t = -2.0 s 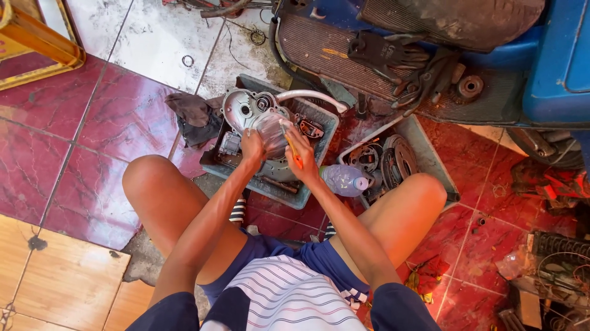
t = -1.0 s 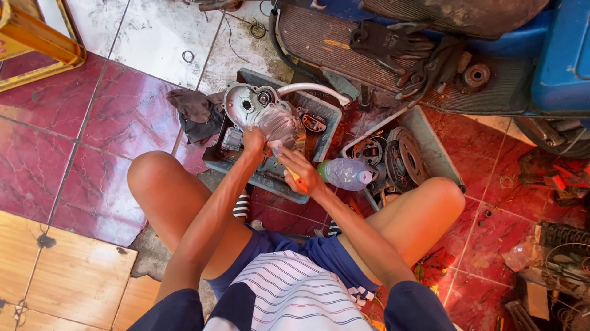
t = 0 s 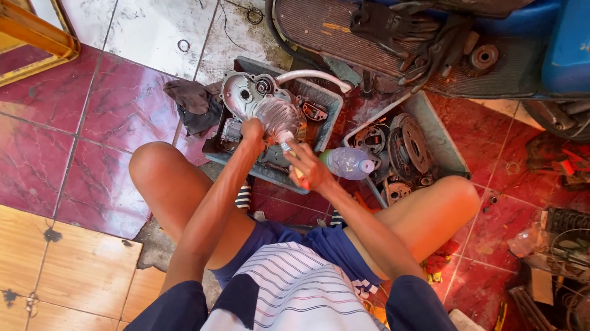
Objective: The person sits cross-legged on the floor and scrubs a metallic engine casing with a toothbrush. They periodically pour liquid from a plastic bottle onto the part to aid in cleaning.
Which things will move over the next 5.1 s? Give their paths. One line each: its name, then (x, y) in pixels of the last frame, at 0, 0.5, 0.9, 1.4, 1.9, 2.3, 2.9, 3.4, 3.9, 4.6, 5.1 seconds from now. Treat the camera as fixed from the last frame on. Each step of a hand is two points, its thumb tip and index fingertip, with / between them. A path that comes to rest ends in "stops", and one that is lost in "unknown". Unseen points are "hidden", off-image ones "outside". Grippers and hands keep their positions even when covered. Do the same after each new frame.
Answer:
round silver engine cover: (277, 118) (277, 119) (274, 117) (278, 118) (279, 116) (284, 109) (284, 109) (282, 111) (279, 110) (285, 112) (288, 112)
orange-handled brush: (294, 162) (304, 158) (304, 153) (307, 141) (307, 131) (296, 145) (296, 139) (305, 124) (313, 119) (305, 133) (304, 136)
left hand: (263, 121)/(259, 121) (259, 125)/(253, 126) (266, 126)/(261, 129) (264, 117)/(259, 119) (264, 112)/(258, 111) (259, 108)/(273, 111) (265, 110)/(275, 113) (260, 107)/(273, 111) (254, 101)/(273, 110) (261, 98)/(284, 117) (262, 98)/(290, 122)
right hand: (292, 166)/(285, 155) (303, 162)/(295, 152) (295, 152)/(289, 141) (303, 140)/(299, 127) (301, 126)/(296, 113) (288, 147)/(281, 132) (290, 141)/(282, 127) (314, 119)/(299, 111) (322, 114)/(313, 107) (301, 133)/(294, 121) (298, 136)/(292, 126)

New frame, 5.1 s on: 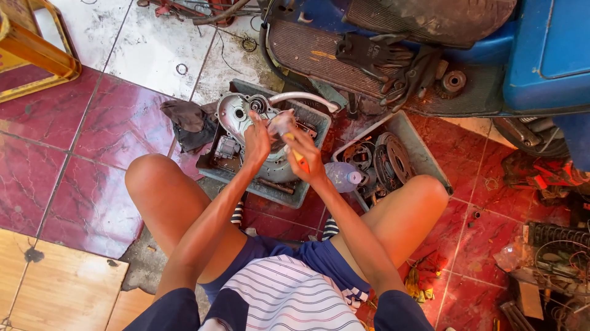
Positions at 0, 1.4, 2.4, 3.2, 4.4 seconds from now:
round silver engine cover: (279, 125) (264, 120) (274, 116) (284, 128) (280, 149)
orange-handled brush: (294, 147) (303, 148) (314, 145) (319, 140) (293, 173)
left hand: (255, 111)/(281, 135) (235, 118)/(247, 125) (242, 118)/(257, 122) (291, 137)/(286, 136) (281, 181)/(288, 170)
right hand: (289, 147)/(283, 138) (297, 150)/(292, 139) (310, 150)/(305, 137) (312, 139)/(313, 125) (290, 180)/(287, 169)

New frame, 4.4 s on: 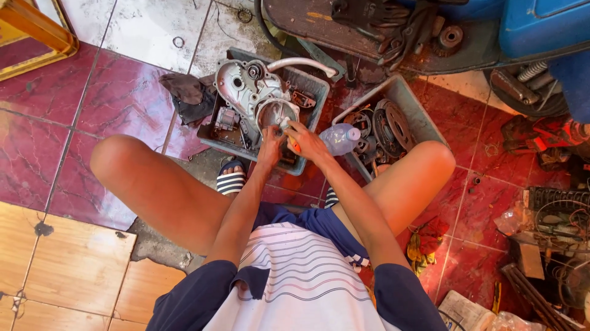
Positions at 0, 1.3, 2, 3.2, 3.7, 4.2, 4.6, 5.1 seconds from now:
round silver engine cover: (277, 116) (267, 122) (264, 133) (264, 139) stops
orange-handled brush: (290, 135) (284, 139) (284, 141) (270, 141) (270, 139) (267, 131) (277, 133) (280, 128)
left hand: (279, 148)/(286, 137) (260, 135)/(256, 133) (254, 142)/(252, 138) (249, 144)/(245, 146) (244, 137)/(245, 144) stops
right hand: (288, 142)/(284, 132) (281, 138)/(279, 130) (276, 135)/(274, 136) (264, 139)/(261, 132) (262, 133)/(260, 126) (269, 124)/(266, 140) (280, 123)/(275, 141) (274, 125)/(275, 128)

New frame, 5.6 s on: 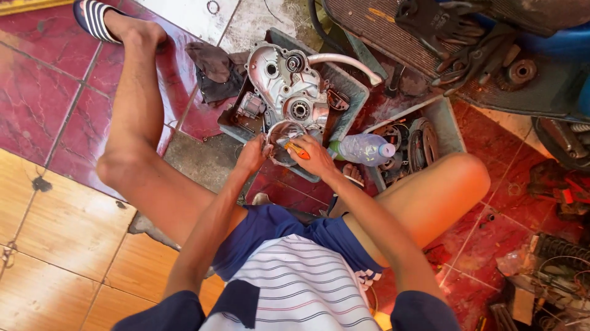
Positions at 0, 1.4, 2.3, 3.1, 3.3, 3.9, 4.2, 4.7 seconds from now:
orange-handled brush: (296, 150) (282, 154) (294, 140) (297, 136) (295, 138) (293, 141) (289, 141) (293, 147)
left hand: (272, 148)/(266, 141) (268, 137)/(267, 142) (269, 139)/(274, 140) (274, 140)/(278, 137) (272, 141)/(276, 139) (272, 139)/(275, 138) (270, 139)/(275, 136) (269, 137)/(274, 133)
right hand: (291, 151)/(290, 141) (279, 159)/(281, 154) (289, 141)/(295, 153) (291, 136)/(291, 150) (291, 139)/(291, 151) (289, 141)/(286, 151) (285, 140)/(282, 149) (289, 145)/(286, 157)

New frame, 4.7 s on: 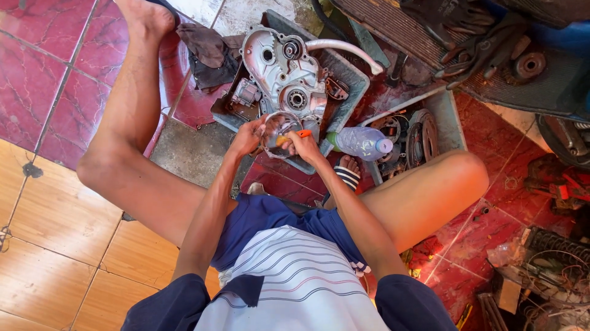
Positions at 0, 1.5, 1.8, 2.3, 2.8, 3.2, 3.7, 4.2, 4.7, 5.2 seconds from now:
orange-handled brush: (289, 138) (302, 130) (290, 144) stops
clear plastic bottle: (360, 143) (360, 143) (360, 143) (360, 143) (366, 148) (354, 155) (326, 139) (325, 153) (325, 155) (335, 146)
left hand: (264, 126)/(270, 122) (267, 128)/(272, 117) (267, 127)/(271, 118) (278, 124)/(276, 105) (387, 158)/(381, 135) (379, 158)/(377, 147) (317, 120)/(315, 117) (299, 128)/(309, 131) (299, 130)/(310, 135) (328, 133)/(327, 129)
right hand: (285, 135)/(282, 147) (296, 127)/(303, 140) (289, 157)/(292, 140) (384, 139)/(385, 127) (369, 142)/(360, 146) (356, 137)/(348, 141) (326, 168)/(339, 135) (339, 170)/(346, 157) (341, 171)/(346, 158) (341, 168)/(340, 141)

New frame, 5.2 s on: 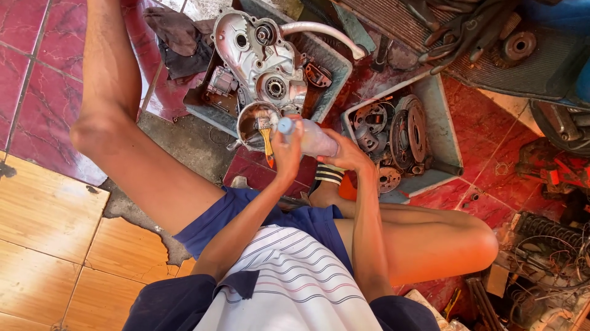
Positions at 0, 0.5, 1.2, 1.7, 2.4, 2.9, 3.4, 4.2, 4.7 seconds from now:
orange-handled brush: (266, 140) (266, 140) (266, 137) (265, 135) (280, 127) (274, 134) (263, 139) (265, 132) (268, 132)
clear plastic bottle: (310, 138) (341, 139) (341, 131) stops
left hand: (300, 125)/(299, 120) (361, 143)/(357, 126) (284, 125)/(281, 110) (239, 126)/(231, 119) (236, 126)/(236, 116) stops
right hand: (317, 161)/(317, 132) (335, 157)/(338, 129) (364, 114)/(376, 101) (263, 157)/(274, 143) (275, 126)/(272, 120) (270, 134)/(267, 130) (256, 138)/(253, 129) (255, 131)/(251, 126) (258, 131)/(256, 125)

